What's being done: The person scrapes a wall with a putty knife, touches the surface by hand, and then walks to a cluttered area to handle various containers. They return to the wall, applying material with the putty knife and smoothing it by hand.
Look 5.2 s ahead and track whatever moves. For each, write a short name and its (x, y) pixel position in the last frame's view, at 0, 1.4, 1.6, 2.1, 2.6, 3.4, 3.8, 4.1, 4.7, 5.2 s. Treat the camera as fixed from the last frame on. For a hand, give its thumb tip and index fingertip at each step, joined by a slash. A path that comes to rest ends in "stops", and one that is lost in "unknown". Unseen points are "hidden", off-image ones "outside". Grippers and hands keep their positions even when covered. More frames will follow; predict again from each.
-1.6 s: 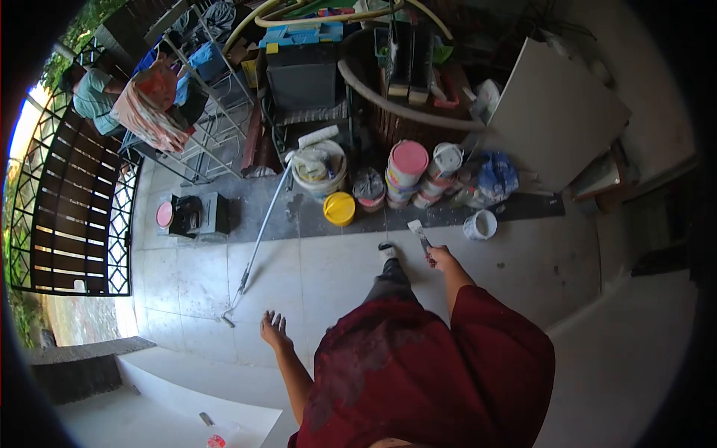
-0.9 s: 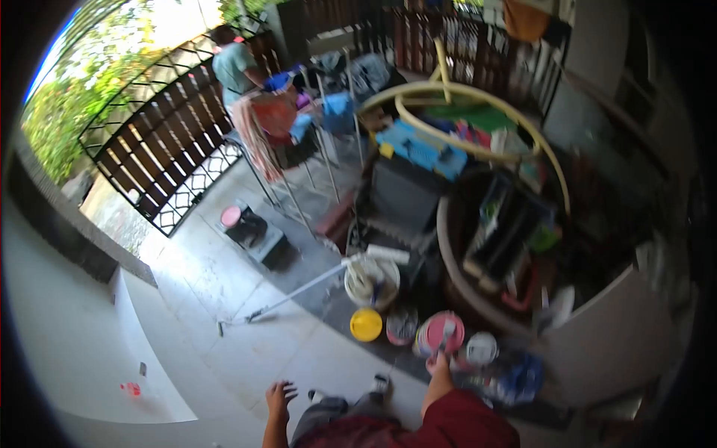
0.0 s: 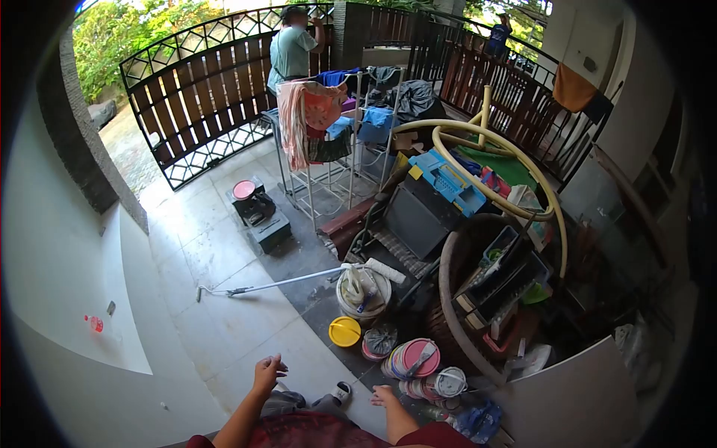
left hand: (278, 357)/(284, 365) (151, 353)/(167, 346) (147, 346)/(161, 336) (140, 339)/(150, 325) (117, 336)/(128, 322) (116, 325)/(120, 321) (121, 326)/(123, 321) (118, 325)/(120, 321) (137, 331)/(141, 333) (166, 365)/(170, 366)
right hand: (374, 385)/(375, 386) (160, 354)/(165, 337) (149, 357)/(160, 336) (128, 351)/(128, 331) (120, 363)/(120, 342) (277, 424)/(286, 422) (270, 406)/(279, 409) (270, 406)/(278, 407) (279, 423)/(286, 423) (179, 376)/(184, 370)

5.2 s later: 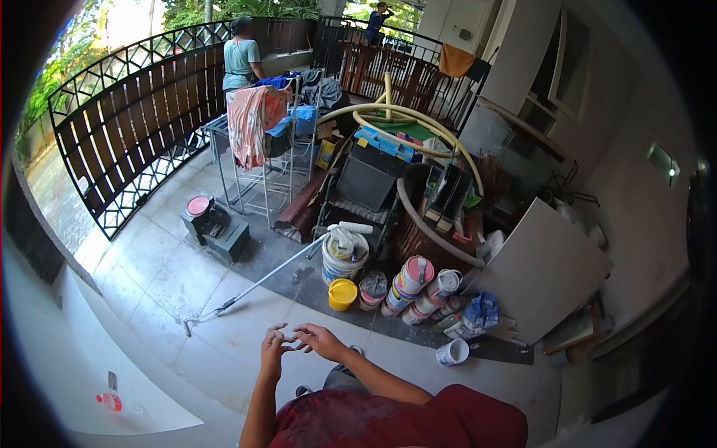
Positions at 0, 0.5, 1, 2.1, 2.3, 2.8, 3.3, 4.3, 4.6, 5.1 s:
left hand: (280, 335)/(284, 334) (294, 345)/(302, 348) (301, 345)/(308, 344) (311, 346)/(318, 347) (306, 345)/(316, 347) (296, 343)/(306, 342) (294, 341)/(302, 340) (294, 342)/(300, 338) (296, 342)/(304, 339) (298, 342)/(306, 340)
right hand: (301, 334)/(296, 331) (303, 346)/(301, 348) (312, 346)/(313, 347) (322, 346)/(323, 346) (321, 348)/(321, 346) (314, 349)/(315, 348) stops

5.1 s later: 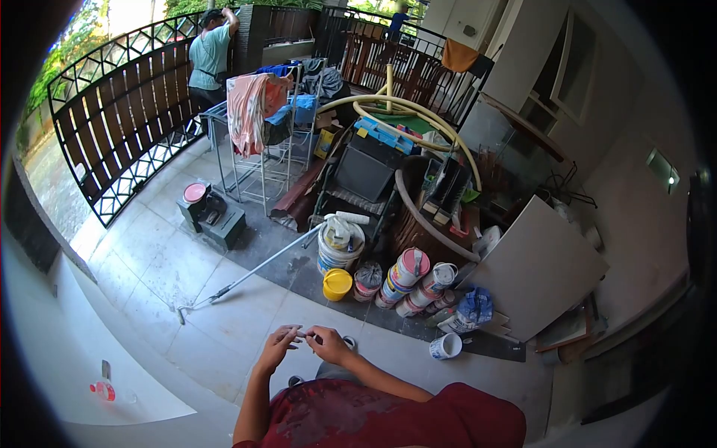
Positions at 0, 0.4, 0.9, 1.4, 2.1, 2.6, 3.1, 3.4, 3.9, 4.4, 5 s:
right hand: (307, 337)/(307, 335) (306, 341)/(306, 338) (305, 340)/(306, 337) (304, 341)/(305, 338) (301, 341)/(302, 339) (299, 341)/(300, 340) (301, 342)/(301, 341) (303, 342)/(301, 341) (301, 343)/(299, 341) (291, 341)/(291, 341) (301, 348)/(300, 348)

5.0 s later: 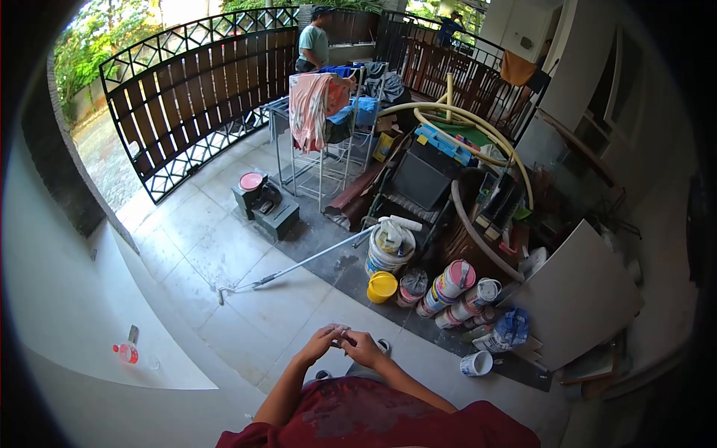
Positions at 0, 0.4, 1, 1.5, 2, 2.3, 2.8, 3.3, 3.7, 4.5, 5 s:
metal putty knife with black handle: (464, 274) (464, 274) (464, 274) (468, 269) (465, 272) (436, 271) (426, 260) (447, 281) (379, 289) (171, 433) (103, 400)
left hand: (340, 328)/(348, 330) (334, 324)/(341, 326) (342, 305)/(346, 307) (361, 329)/(357, 331) (373, 306)/(367, 312) (375, 247)/(352, 244) (399, 161)/(382, 154) (399, 206)/(398, 187) outside unknown
right hand: (341, 341)/(340, 341) (351, 337)/(350, 339) (422, 317)/(421, 321) (466, 282)/(471, 288) (454, 278)/(466, 280) (437, 268)/(436, 273) (428, 270)/(426, 272) (445, 283)/(444, 287) (378, 301)/(377, 303) (192, 434)/(182, 428) (120, 406)/(116, 402)

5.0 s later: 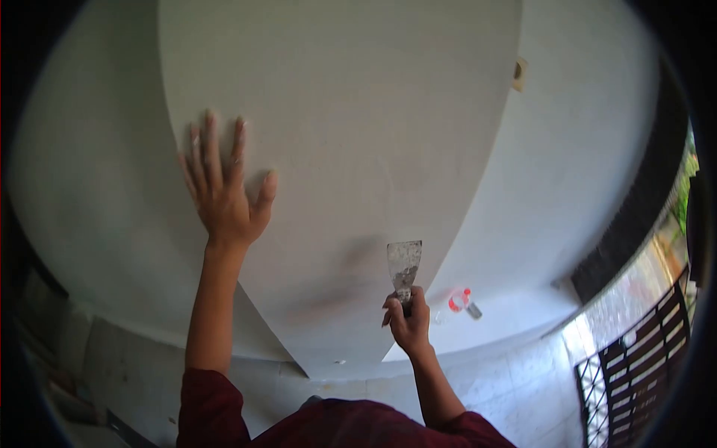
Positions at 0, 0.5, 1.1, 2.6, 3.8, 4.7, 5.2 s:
metal putty knife with black handle: (403, 282) (422, 285) (396, 195) (275, 166) (146, 398) (117, 433) (97, 443)
left hand: (276, 170)/(243, 120) outside (202, 44)/(188, 1) (238, 297)/(221, 270) (166, 402)/(173, 402) (138, 434)/(144, 435) outside
right hand: (390, 298)/(398, 294) (408, 296)/(405, 290) (401, 225)/(422, 186) (287, 216)/(282, 176) (195, 404)/(196, 397) (154, 429)/(160, 428) (128, 440)/(131, 436)

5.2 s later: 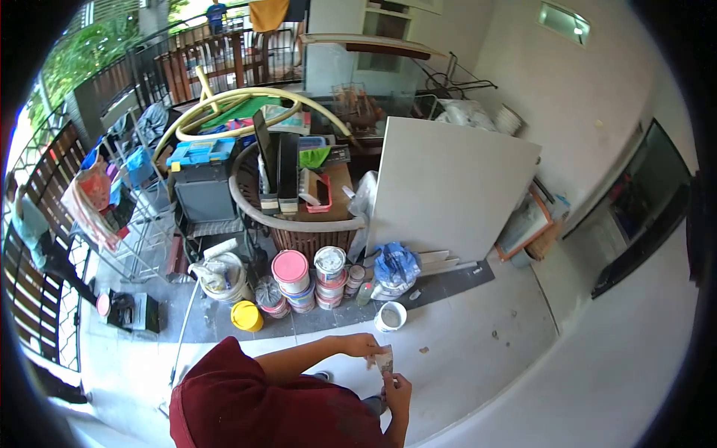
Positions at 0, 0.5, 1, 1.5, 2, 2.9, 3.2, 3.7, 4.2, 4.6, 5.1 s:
metal putty knife with black handle: (387, 367) (459, 324) (458, 327) (452, 348) (437, 391) (552, 320) (563, 308) (574, 285) (595, 280) (599, 253) (591, 236)
left hand: (387, 351)/(375, 359) (453, 311)/(454, 317) (461, 310)/(460, 313) (451, 337)/(447, 333) (428, 376)/(426, 371) (555, 308)/(551, 310) (563, 307)/(560, 311) (573, 278)/(571, 284) (594, 270)/(590, 277) (597, 248)/(593, 251) (591, 228)/(587, 228)
right hand: (386, 373)/(386, 380) (459, 344)/(461, 347) (469, 342)/(461, 343) (463, 371)/(459, 362) (446, 407)/(443, 408) (552, 340)/(548, 340) (565, 323)/(559, 324) (578, 294)/(576, 301) (595, 279)/(594, 285) (601, 256)/(599, 260) (594, 237)/(592, 241)

